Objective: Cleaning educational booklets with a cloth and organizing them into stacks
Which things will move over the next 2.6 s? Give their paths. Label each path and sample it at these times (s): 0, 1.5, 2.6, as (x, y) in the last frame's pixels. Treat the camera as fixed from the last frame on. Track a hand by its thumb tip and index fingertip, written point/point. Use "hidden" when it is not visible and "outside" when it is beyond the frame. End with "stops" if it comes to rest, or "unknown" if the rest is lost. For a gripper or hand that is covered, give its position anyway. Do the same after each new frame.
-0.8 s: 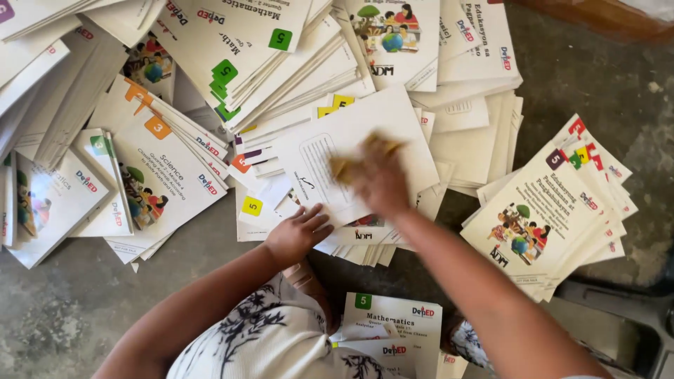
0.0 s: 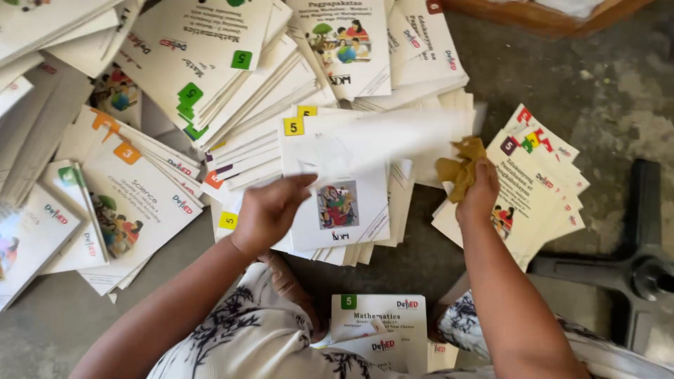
yellow-brown cleaning cloth: (460, 168) (310, 136) (317, 146)
white Musika booklet with yellow 5 tab: (381, 141) (493, 186) (493, 186)
white booklet with yellow 5 tab: (337, 189) (336, 178) (330, 168)
left hand: (309, 192)/(300, 201) (284, 226)/(279, 222) (292, 239)/(301, 231)
right hand: (475, 160)/(472, 150) (303, 161)/(301, 148) (322, 161)/(314, 148)

